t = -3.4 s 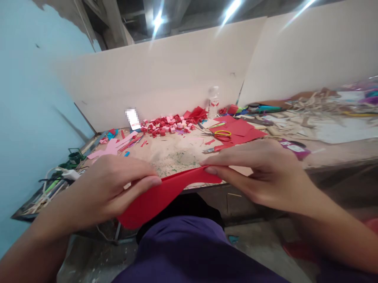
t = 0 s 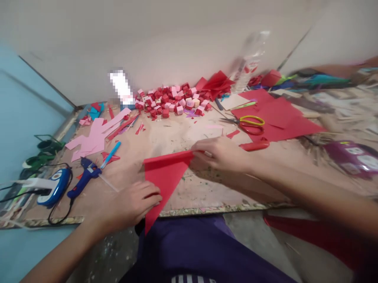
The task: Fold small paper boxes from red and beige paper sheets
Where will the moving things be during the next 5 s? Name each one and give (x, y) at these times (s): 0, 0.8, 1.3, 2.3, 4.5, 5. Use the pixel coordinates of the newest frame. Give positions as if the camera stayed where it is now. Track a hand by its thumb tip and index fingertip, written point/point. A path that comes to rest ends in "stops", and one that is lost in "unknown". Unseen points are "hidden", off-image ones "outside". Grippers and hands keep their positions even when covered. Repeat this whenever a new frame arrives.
red paper sheet: (165, 179) (167, 159) (163, 157) (164, 155) hidden hidden
red utility knife: (251, 146) (215, 154) (194, 158) (173, 152) (210, 144) (228, 144)
left hand: (152, 201)/(160, 201) (158, 170)/(159, 156) (150, 160)/(155, 158) (149, 164)/(155, 160) unknown

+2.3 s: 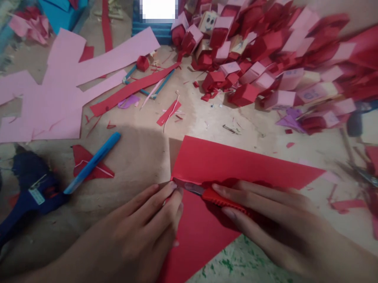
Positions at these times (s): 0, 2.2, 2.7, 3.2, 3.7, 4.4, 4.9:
red paper sheet: (210, 220) hidden hidden (207, 198) (208, 228) (251, 223) (262, 228)
red rectangular paper strip: hidden hidden hidden hidden (151, 167) (157, 185) (119, 131)
red utility knife: (220, 197) (323, 241) (365, 257) (351, 221) (377, 234) stops
right hand: (231, 204)/(208, 193) (357, 248)/(329, 233) outside/(365, 247) (371, 247)/(373, 232) (245, 250)/(225, 216) (259, 247)/(265, 201) (290, 218)/(271, 198)

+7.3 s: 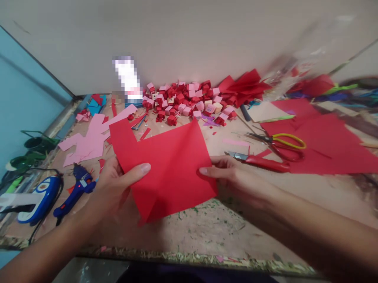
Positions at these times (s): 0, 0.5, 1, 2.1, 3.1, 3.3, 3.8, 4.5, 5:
red paper sheet: (171, 171) (180, 217) outside outside outside outside outside outside outside
left hand: (154, 162)/(150, 151) (149, 211)/(146, 177) (151, 278)/(153, 243) outside/(176, 281) outside outside outside outside unknown
right hand: (198, 172)/(191, 166) (228, 239)/(215, 216) outside/(229, 263) outside outside outside outside outside outside

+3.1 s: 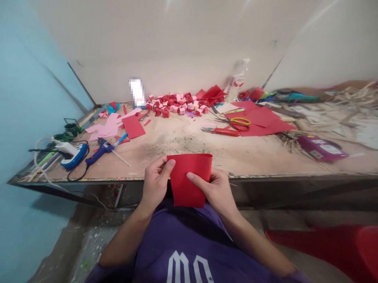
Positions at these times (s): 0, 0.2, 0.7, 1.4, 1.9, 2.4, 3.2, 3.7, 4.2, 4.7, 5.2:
red paper sheet: (190, 178) (188, 178) (183, 185) (187, 184) (188, 207) (187, 195) (186, 181) (175, 186) (184, 168) (185, 194) (183, 190)
left hand: (174, 159)/(171, 173) (172, 159)/(171, 171) (168, 165)/(166, 175) (167, 167)/(166, 178) (176, 188)/(181, 192) unknown
right hand: (185, 173)/(187, 177) (185, 176)/(186, 174) (201, 169)/(194, 171) (200, 171)/(193, 176) (188, 195)/(175, 193) (215, 177)/(199, 176) (198, 165)/(196, 151) (203, 186)/(182, 161) (206, 165)/(201, 165) (209, 179)/(203, 171) (232, 179)/(225, 181)

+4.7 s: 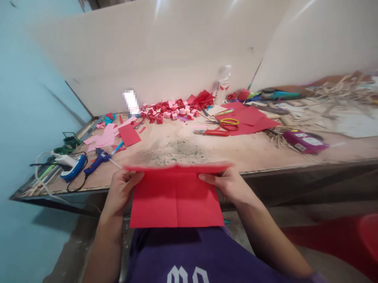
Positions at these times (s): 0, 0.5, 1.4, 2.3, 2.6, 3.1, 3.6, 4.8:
red paper sheet: (177, 193) (174, 190) (181, 185) (177, 186) (171, 190) (164, 187) (169, 180) (159, 177)
left hand: (145, 174)/(145, 170) (150, 181)/(147, 164) (166, 171)/(168, 175) (160, 169)/(164, 176) (151, 166)/(156, 169) (144, 163)/(149, 168) (152, 168)/(155, 167) (145, 166)/(147, 158)
right hand: (196, 177)/(191, 170) (216, 176)/(210, 178) (177, 179)/(178, 178) (175, 180)/(178, 186) (179, 177)/(178, 182) (176, 182)/(175, 189) (179, 177)/(179, 187) (170, 186)/(174, 202)

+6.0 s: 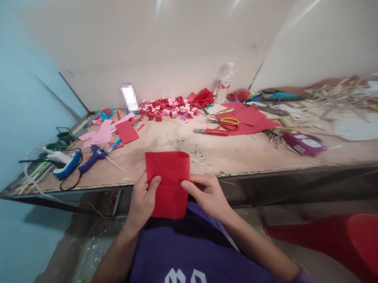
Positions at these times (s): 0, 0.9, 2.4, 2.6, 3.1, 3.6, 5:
red paper sheet: (169, 184) (173, 190) (161, 183) (174, 185) (184, 166) (166, 148) (171, 151)
red utility knife: (213, 132) (213, 132) (213, 132) (213, 132) (213, 132) (213, 132) (181, 146)
left hand: (159, 174)/(163, 171) (164, 180)/(167, 178) (160, 183)/(159, 177) (173, 204)/(172, 185) (170, 180)/(170, 182) (143, 141)/(138, 148) (164, 160)/(168, 155)
right hand: (181, 179)/(183, 195) (190, 162)/(187, 167) (177, 181)/(177, 173) (180, 178)/(179, 169) (186, 195)/(180, 172) (184, 144)/(184, 140) (189, 143)/(178, 142)

